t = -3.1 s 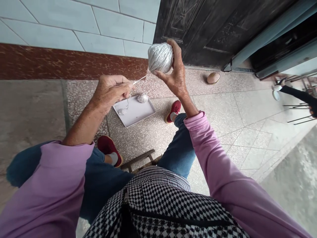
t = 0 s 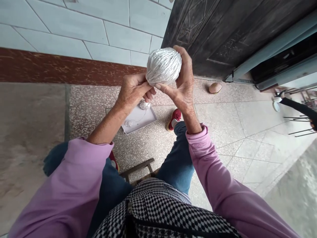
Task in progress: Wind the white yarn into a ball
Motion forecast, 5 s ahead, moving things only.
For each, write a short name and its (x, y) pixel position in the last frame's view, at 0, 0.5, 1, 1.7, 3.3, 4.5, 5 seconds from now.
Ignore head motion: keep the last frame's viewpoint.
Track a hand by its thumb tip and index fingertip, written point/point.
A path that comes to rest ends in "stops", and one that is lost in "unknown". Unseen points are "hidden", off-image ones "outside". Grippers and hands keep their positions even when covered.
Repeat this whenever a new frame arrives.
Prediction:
large white yarn ball: (164, 66) (154, 70) (149, 66) (148, 77) (141, 79) (146, 85) (147, 85)
left hand: (161, 79)/(151, 88) (152, 82)/(141, 89) (152, 79)/(146, 85) (147, 93)/(142, 87) unknown
right hand: (145, 85)/(163, 36) (139, 85)/(153, 44) (140, 83)/(141, 54) (140, 88)/(139, 62) (133, 103)/(132, 62) (142, 103)/(135, 72) (151, 92)/(139, 77)

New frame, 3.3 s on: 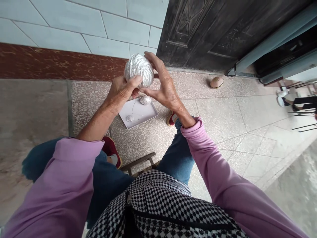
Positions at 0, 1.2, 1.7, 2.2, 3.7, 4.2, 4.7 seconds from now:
large white yarn ball: (139, 70) (145, 77) (146, 76) (145, 73) (134, 78) (143, 76) (159, 61)
right hand: (132, 95)/(130, 53) (141, 95)/(134, 64) (149, 81)/(138, 68) (136, 89)/(136, 54) (131, 95)/(126, 65) (142, 88)/(132, 65) (148, 80)/(154, 34)

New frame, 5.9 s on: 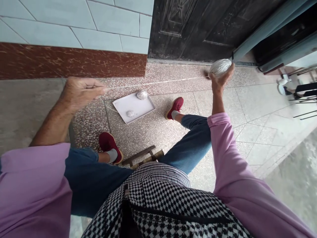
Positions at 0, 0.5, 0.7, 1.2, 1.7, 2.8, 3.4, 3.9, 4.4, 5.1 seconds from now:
large white yarn ball: (220, 68) (217, 55) (192, 33) (134, 38) hidden (208, 43) (197, 45) (202, 40) (211, 44) (159, 52)
left hand: (108, 91)/(106, 92) (113, 112)/(116, 107) (127, 90)/(128, 80) (137, 66)/(133, 77) (132, 87)/(128, 94) (130, 84)/(125, 91) (110, 64)/(100, 66) (110, 85)/(108, 85) (131, 93)/(129, 92) (126, 76)/(115, 77)
right hand: (210, 75)/(224, 60) (205, 61)/(224, 44) (175, 57)/(199, 16) (136, 72)/(139, 17) unknown

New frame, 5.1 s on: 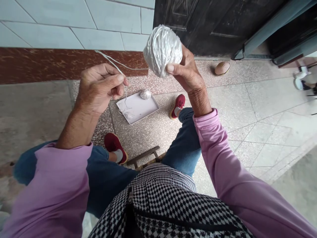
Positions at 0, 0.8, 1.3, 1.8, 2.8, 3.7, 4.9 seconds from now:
large white yarn ball: (162, 51) (138, 84) (137, 86) (144, 69) (163, 55) (241, 57) (150, 54)
left hand: (127, 78)/(116, 80) (124, 66)/(114, 77) (126, 69)/(116, 79) (126, 88)/(122, 94) (103, 76)/(102, 75) (111, 118)/(110, 120) (147, 76)/(141, 81)
right hand: (166, 66)/(159, 39) (144, 94)/(124, 76) (147, 92)/(128, 78) (151, 81)/(135, 68) (165, 70)/(156, 39) (235, 44)/(211, 59) (145, 56)/(146, 48)

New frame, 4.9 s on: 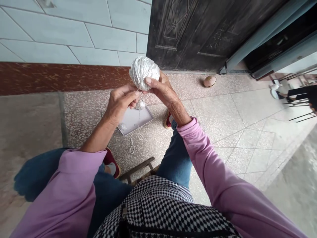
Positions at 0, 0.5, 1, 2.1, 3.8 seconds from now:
large white yarn ball: (145, 73) (137, 82) (139, 78) (143, 82) (133, 84)
left hand: (142, 92)/(136, 96) (143, 87)/(134, 95) (142, 88)/(138, 98) (135, 94)/(129, 98) unknown
right hand: (140, 76)/(141, 67) (142, 90)/(135, 68) (145, 88)/(132, 68) (136, 94)/(139, 70) (120, 95)/(128, 70)

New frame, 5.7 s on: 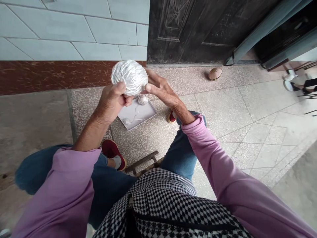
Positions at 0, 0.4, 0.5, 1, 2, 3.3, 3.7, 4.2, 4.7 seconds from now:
large white yarn ball: (129, 77) (137, 80) (138, 79) (138, 77) (139, 73) (127, 83) (132, 83) (135, 81) (137, 78)
left hand: (136, 83)/(130, 89) (139, 101)/(132, 99) (134, 100)/(131, 99) (139, 91)/(125, 97) (137, 85)/(124, 96) (132, 83)/(125, 92) (128, 77)/(126, 95) (139, 90)/(126, 95) (133, 97)/(130, 97)
right hand: (138, 88)/(128, 75) (128, 84)/(127, 74) (135, 79)/(129, 70) (133, 90)/(131, 65) (133, 80)/(135, 62) (133, 76)/(126, 59) (132, 82)/(131, 83) (137, 76)/(131, 92) (124, 88)/(132, 63)

